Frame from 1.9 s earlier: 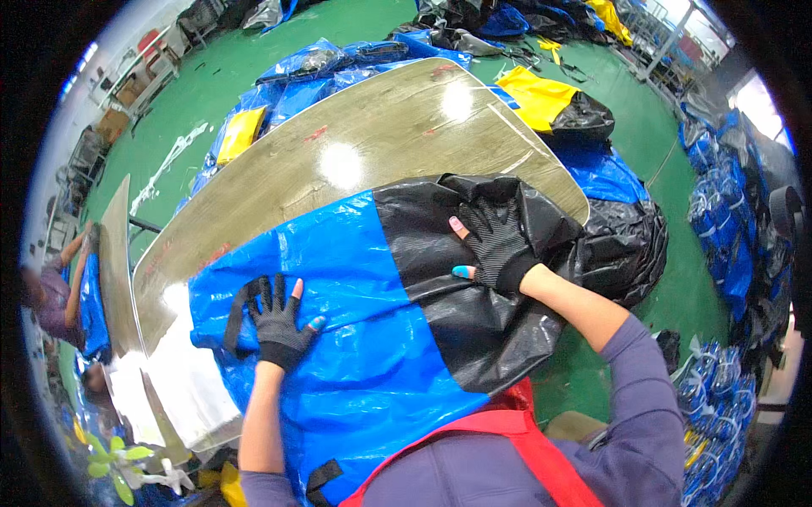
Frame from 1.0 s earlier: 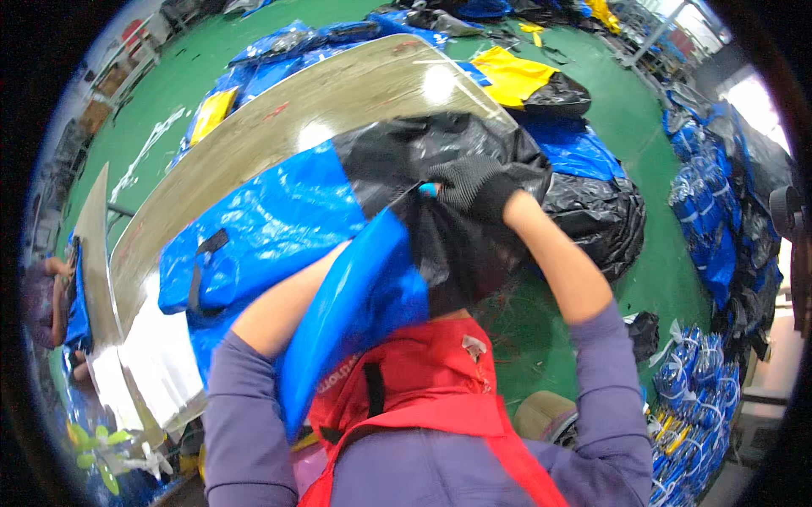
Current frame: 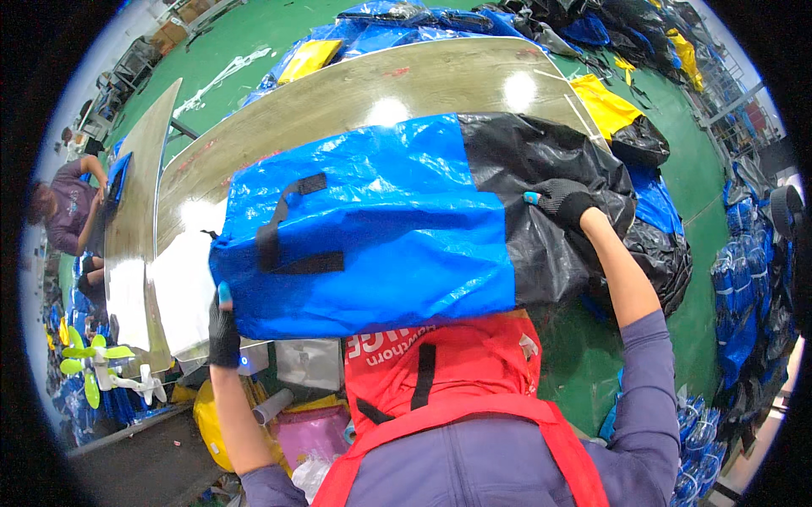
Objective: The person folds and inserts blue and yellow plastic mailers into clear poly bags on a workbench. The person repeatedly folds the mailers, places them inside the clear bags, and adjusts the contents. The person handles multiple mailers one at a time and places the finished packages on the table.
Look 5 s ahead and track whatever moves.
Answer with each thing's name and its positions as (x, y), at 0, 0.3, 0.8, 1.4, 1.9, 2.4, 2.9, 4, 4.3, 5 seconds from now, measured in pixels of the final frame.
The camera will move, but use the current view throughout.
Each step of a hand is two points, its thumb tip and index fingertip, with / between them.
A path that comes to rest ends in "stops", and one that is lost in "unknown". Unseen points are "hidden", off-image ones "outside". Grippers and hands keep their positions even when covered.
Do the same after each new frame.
blue and black tarp bag: (419, 228) (437, 229) (454, 212) (438, 222) (438, 217) (447, 225) (438, 221) (399, 228) (390, 233) (484, 213)
left hand: (241, 289)/(240, 280) (318, 255)/(314, 222) (479, 215)/(494, 185) (427, 256)/(446, 232) (246, 295)/(249, 282) (374, 233)/(355, 183) (518, 228)/(513, 173) (382, 257)/(371, 210) (263, 270)/(242, 261) (499, 250)/(517, 194)
right hand: (527, 198)/(533, 195) (521, 211)/(530, 202) (532, 278)/(546, 226) (486, 167)/(500, 161) (511, 158)/(529, 161) (504, 162)/(526, 168) (567, 201)/(561, 177) (417, 235)/(425, 193) (370, 237)/(370, 194) (449, 235)/(422, 223)

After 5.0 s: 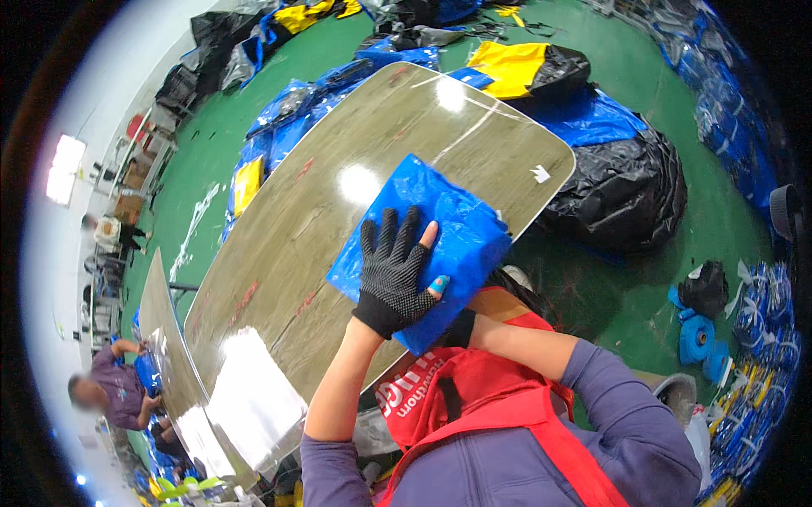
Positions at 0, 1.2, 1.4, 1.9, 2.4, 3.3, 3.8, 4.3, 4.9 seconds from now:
blue and black tarp bag: (421, 251) (455, 316) (430, 262) (446, 254) (464, 283) (479, 277) (407, 385) (422, 376) (423, 380)
clear poly bag: hidden hidden hidden (256, 398) (333, 315) (333, 310) (326, 315) (356, 277) (364, 281)
left hand: (443, 278)/(430, 222) (400, 280)/(411, 261) (408, 328)/(395, 321) (267, 377)/(266, 378) (377, 314)/(365, 311) (371, 311)/(363, 306) (359, 354)/(356, 350) (338, 362)/(316, 350) (368, 373)/(361, 354)
right hand: (411, 282)/(383, 285) (495, 268)/(482, 249) (476, 254)/(471, 245) (481, 232)/(475, 234) (495, 244)/(492, 230) (507, 240)/(504, 234) (421, 289)/(425, 286) (438, 301)/(444, 297) (473, 289)/(467, 276)

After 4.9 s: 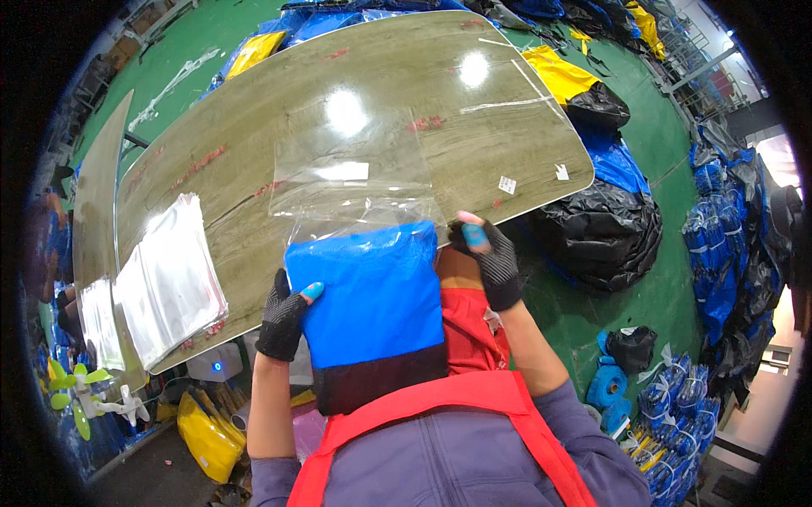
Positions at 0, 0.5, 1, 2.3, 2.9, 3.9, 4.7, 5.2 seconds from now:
blue and black tarp bag: (370, 317) (394, 312) (392, 318) (387, 324) (413, 323) (386, 332) stops
clear poly bag: (355, 184) (375, 213) (382, 241) (378, 252) (405, 254) (383, 285) (375, 294) (378, 308)
left hand: (316, 288)/(309, 265) (355, 344)/(338, 313) (349, 326)/(339, 298) (338, 343)/(330, 317) (370, 362)/(348, 308) (330, 335)/(320, 296) (315, 333)/(318, 310) (317, 315)/(322, 294)
right hand: (467, 240)/(461, 226) (446, 326)/(448, 303) (441, 332)/(439, 306) (436, 371)/(437, 321) (465, 310)/(457, 272) (434, 340)/(427, 304) (441, 322)/(431, 297) (424, 333)/(423, 298)

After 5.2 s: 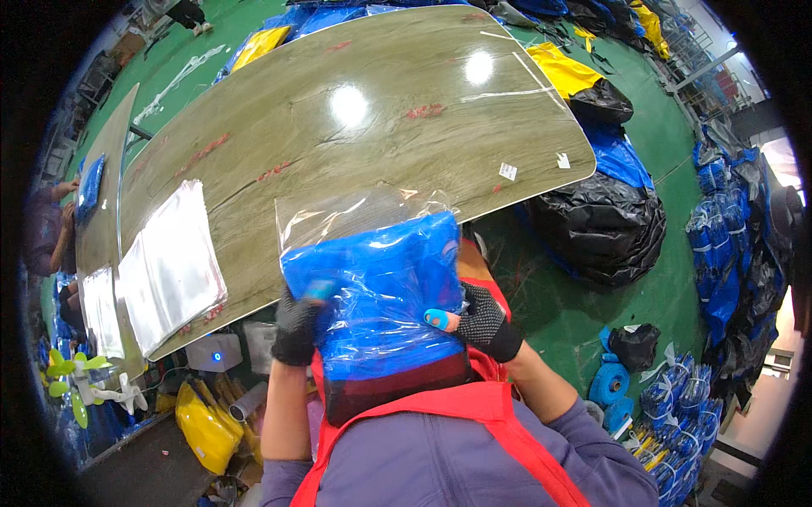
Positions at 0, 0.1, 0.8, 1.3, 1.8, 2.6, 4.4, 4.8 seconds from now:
blue and black tarp bag: (381, 314) (402, 310) (404, 336) (382, 281) (384, 304) (375, 300) (355, 91) (397, 282)
clear poly bag: (377, 292) (397, 291) (404, 325) (382, 298) (387, 320) (375, 303) (357, 68) (393, 261)
left hand: (315, 297)/(321, 278) (351, 316)/(341, 275) (308, 307)/(320, 283) (322, 247)/(303, 210) (377, 335)/(370, 272) (296, 256)/(289, 238) (131, 147)/(146, 130) (309, 168)/(317, 179)
right hand: (423, 316)/(423, 284) (442, 289)/(434, 260) (483, 211)/(431, 217) (426, 260)/(425, 209) (393, 290)/(397, 225) (429, 229)/(422, 214) (595, 24)/(556, 9) (428, 142)/(435, 144)

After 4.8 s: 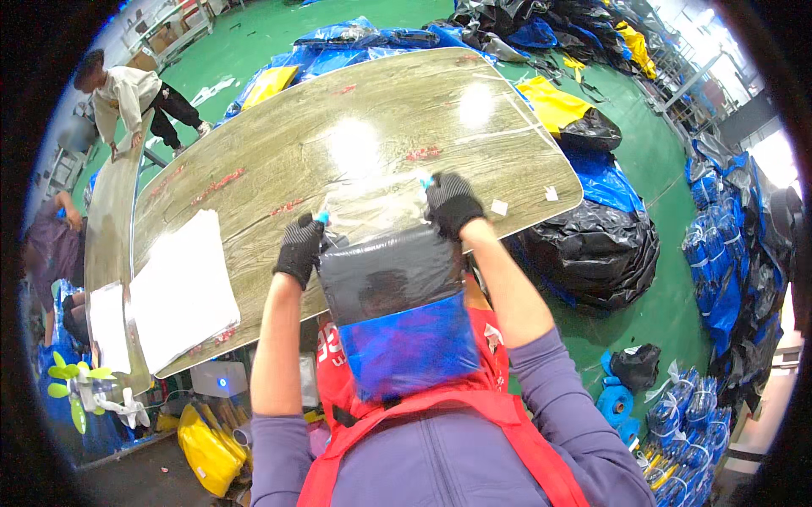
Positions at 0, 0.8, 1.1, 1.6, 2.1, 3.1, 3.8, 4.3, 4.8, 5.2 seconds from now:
blue and black tarp bag: (400, 311) (384, 311) (384, 308) (386, 309) (383, 301) (336, 279) (320, 38) hidden hidden hidden
clear poly bag: (396, 292) (379, 294) (379, 294) (383, 296) (378, 284) (336, 269) (320, 38) hidden hidden hidden
blue and black tarp bag: (606, 213) (606, 213) (606, 213) (606, 213) (606, 213) (602, 211) (598, 170) (500, 202) (412, 222) (404, 217)
left hand: (319, 206)/(326, 216) (301, 212)/(319, 213) (311, 209)/(323, 209) (317, 219)/(323, 214) (280, 211)/(294, 209) (257, 228)/(263, 214) (287, 141)/(329, 149) (229, 213)/(234, 221) (197, 218)/(199, 220) (236, 228)/(237, 222)
right hand: (426, 182)/(432, 184) (349, 180)/(341, 171) (335, 198)/(336, 191) (337, 217)/(336, 203) (441, 162)/(432, 166) (534, 233)/(549, 220) (566, 318)/(566, 292) (501, 390)/(500, 365) (542, 174)/(544, 169) (539, 155)/(533, 151)

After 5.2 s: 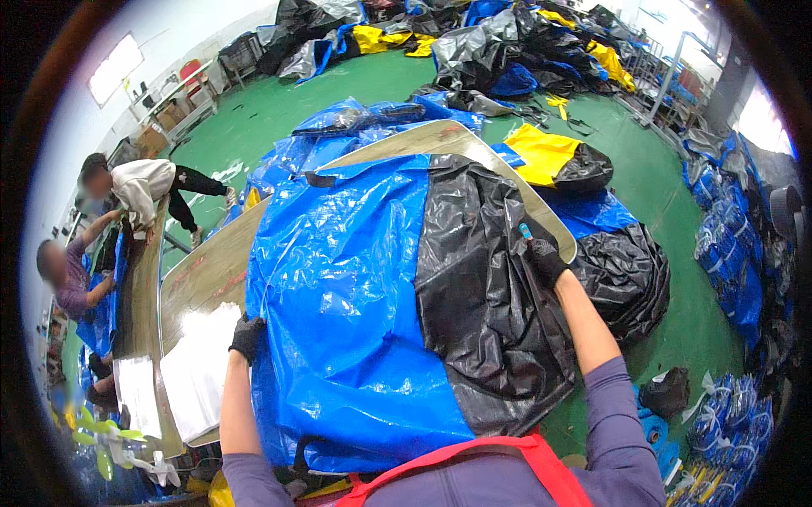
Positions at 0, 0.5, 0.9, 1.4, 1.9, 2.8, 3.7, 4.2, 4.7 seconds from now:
blue and black tarp bag: (406, 304) (393, 288) (399, 261) (407, 254) (409, 275) (401, 253) (428, 270) (386, 301) (411, 275)
left hand: (258, 318)/(258, 312) (294, 304)/(288, 279) (466, 312)/(465, 278) (480, 329)/(482, 294) (475, 285)/(468, 250) (282, 257)/(253, 239) (465, 330)/(470, 293) (295, 485)/(297, 484) (335, 352)/(326, 323)
right hand: (526, 220)/(521, 216) (551, 193)/(555, 183) (463, 192)/(466, 190) (454, 117)/(469, 118) (521, 194)/(517, 176) (466, 233)/(468, 219) (491, 244)/(480, 199) (497, 258)/(484, 217) (492, 262)/(486, 230)

